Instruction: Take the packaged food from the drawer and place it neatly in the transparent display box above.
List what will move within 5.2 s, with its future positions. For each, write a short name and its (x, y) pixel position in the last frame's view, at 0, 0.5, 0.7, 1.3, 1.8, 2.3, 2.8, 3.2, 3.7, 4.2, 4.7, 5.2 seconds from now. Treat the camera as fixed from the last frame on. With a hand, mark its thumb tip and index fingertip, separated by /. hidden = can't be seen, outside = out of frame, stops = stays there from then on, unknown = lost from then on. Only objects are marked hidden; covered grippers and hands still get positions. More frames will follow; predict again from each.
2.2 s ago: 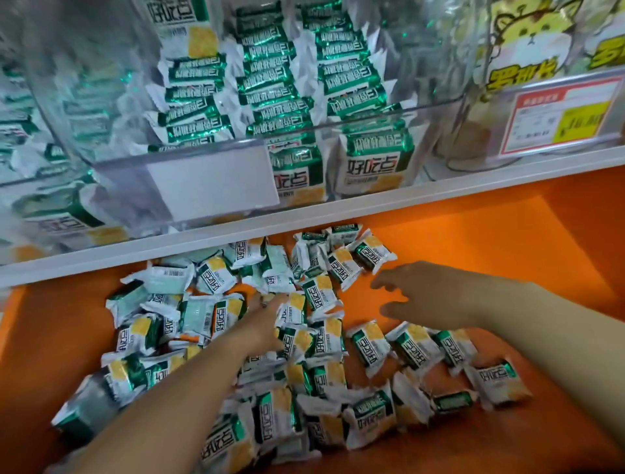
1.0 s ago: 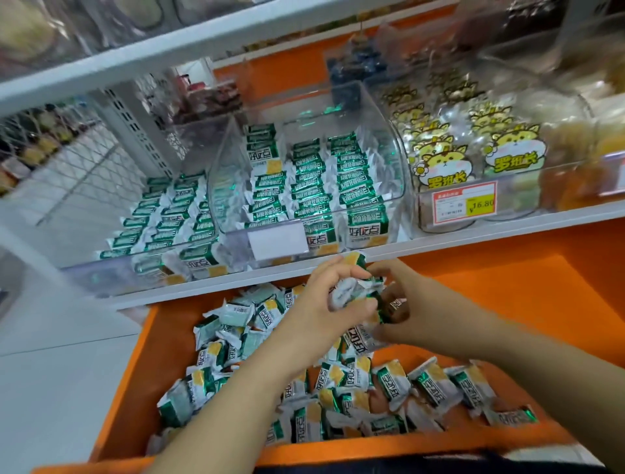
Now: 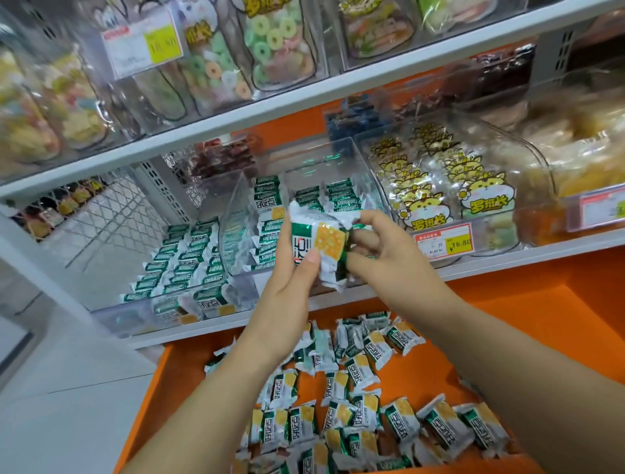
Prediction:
bunch of green and white biscuit packets: (320, 244) (272, 216) (277, 212) (274, 216) (276, 215) (269, 209) stops
stack of green and white biscuit packets: hidden hidden hidden hidden hidden hidden hidden (337, 361) (337, 361) (342, 361) (324, 368) (321, 359)
left hand: (315, 241)/(285, 207) (273, 221)/(262, 182) (272, 214)/(268, 181) (251, 212)/(272, 189) (256, 219)/(271, 186) (253, 221)/(265, 195) (291, 350)/(305, 347) (308, 394)/(313, 388) (336, 404)/(345, 384) (337, 390)/(337, 393) (346, 391)/(334, 366) (340, 378)/(325, 352)
right hand: (335, 252)/(335, 225) (345, 201)/(349, 182) (349, 198)/(351, 184) (345, 197)/(348, 186) (343, 195)/(347, 184) (325, 248)/(322, 242) (348, 354)/(343, 354) (361, 389)/(348, 363) (365, 384)/(357, 358) (358, 377)/(364, 369) (340, 381)/(347, 386) (380, 359)/(375, 336)

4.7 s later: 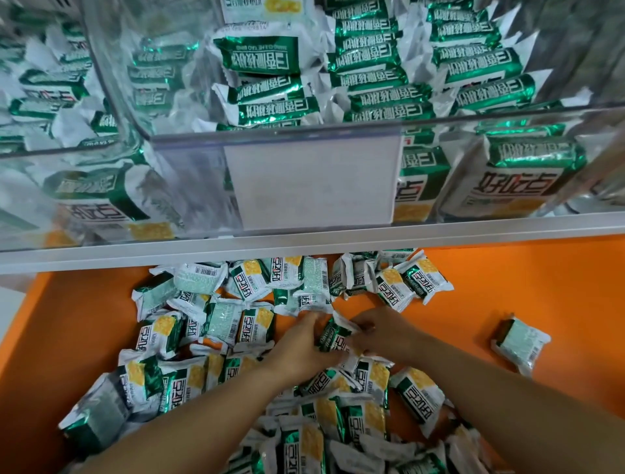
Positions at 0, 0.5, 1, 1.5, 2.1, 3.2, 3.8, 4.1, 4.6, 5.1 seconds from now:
stack of green and white biscuit packets: (337, 337) (334, 323) (337, 328) hidden hidden hidden outside outside outside (267, 0)
left hand: (351, 352)/(331, 310) (343, 332)/(322, 290) (348, 348)/(333, 298) outside/(369, 361) unknown
right hand: (342, 336)/(348, 341) (399, 310)/(394, 276) (405, 331)/(397, 308) unknown

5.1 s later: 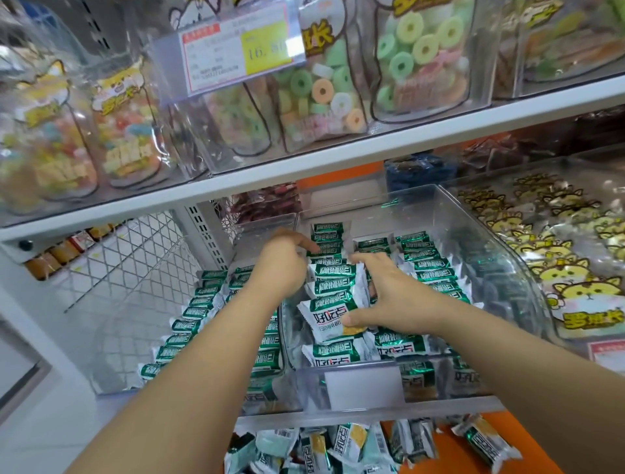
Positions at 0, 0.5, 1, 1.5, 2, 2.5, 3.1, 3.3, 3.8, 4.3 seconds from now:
left hand: (295, 251)/(318, 250) (338, 324)/(331, 266) (326, 317)/(328, 272) (312, 316)/(310, 289) (314, 473)/(335, 470) outside outside outside outside (352, 467)/(345, 401)
right hand: (336, 319)/(343, 249) (325, 333)/(332, 252) (331, 312)/(334, 256) (347, 335)/(344, 327) outside outside outside outside outside outside

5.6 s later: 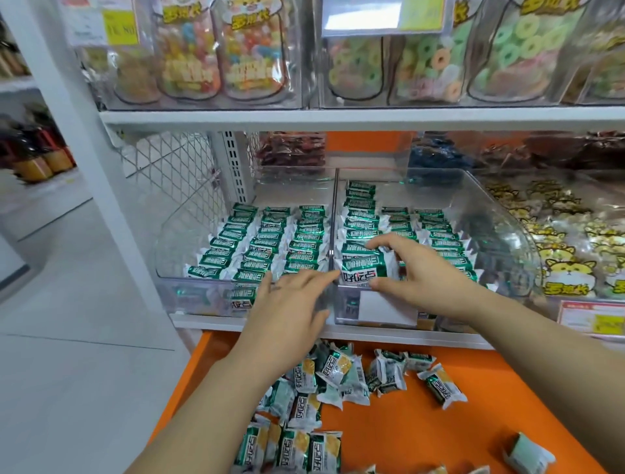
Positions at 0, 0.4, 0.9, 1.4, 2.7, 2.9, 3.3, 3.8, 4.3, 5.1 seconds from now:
stack of green and white biscuit packets: (387, 373) (387, 373) (387, 373) (387, 373) (387, 373) (387, 373) (387, 389) (393, 403) (403, 437) (404, 430)
left hand: (328, 301)/(341, 256) (328, 303)/(342, 257) (328, 302)/(340, 259) (327, 302)/(343, 260) (319, 396)/(338, 368) (327, 390)/(349, 354) (341, 397)/(355, 374) (344, 392)/(336, 375) (343, 395)/(336, 377) (363, 406)/(360, 388)
right hand: (365, 280)/(361, 241) (360, 294)/(354, 251) (352, 294)/(344, 237) (377, 298)/(361, 246) (394, 403)/(393, 359) (385, 398)/(378, 357) (392, 404)/(391, 381) (388, 417)/(400, 380) (395, 432)/(412, 431) (405, 448)/(406, 419)

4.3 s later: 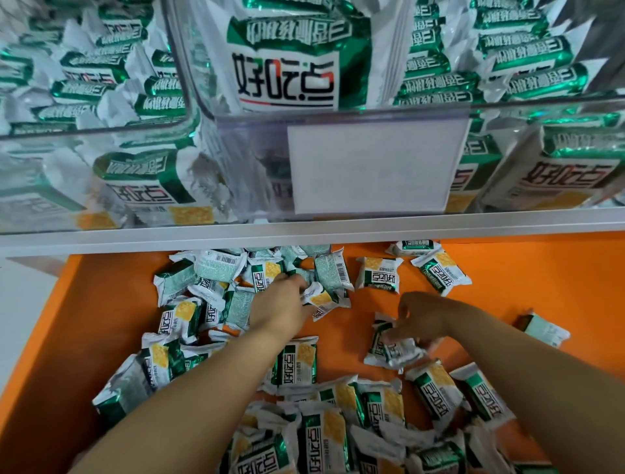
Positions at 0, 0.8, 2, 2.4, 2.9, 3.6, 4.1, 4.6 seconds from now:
stack of green and white biscuit packets: (393, 344) (397, 351) hidden hidden hidden outside outside outside
left hand: (316, 300)/(306, 279) (337, 326)/(333, 303) unknown
right hand: (382, 338)/(403, 330) (396, 367)/(398, 329) unknown

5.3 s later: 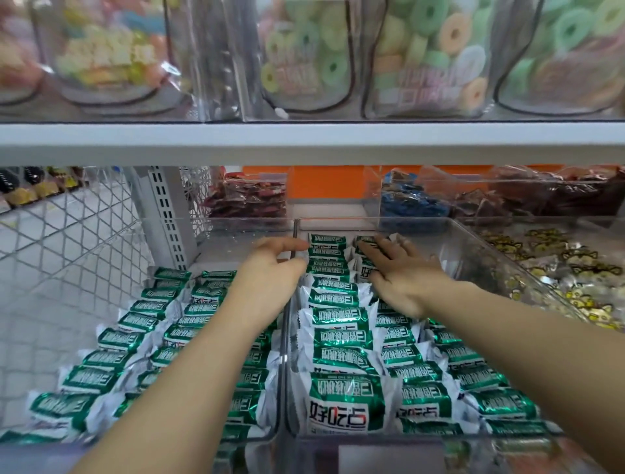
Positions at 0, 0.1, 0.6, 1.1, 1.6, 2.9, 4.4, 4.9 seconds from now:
left hand: (299, 256)/(311, 240) (299, 257)/(311, 240) (317, 393)/(348, 361) outside outside outside outside outside
right hand: (368, 267)/(358, 237) (367, 264)/(359, 233) (440, 387)/(417, 361) outside outside outside outside outside

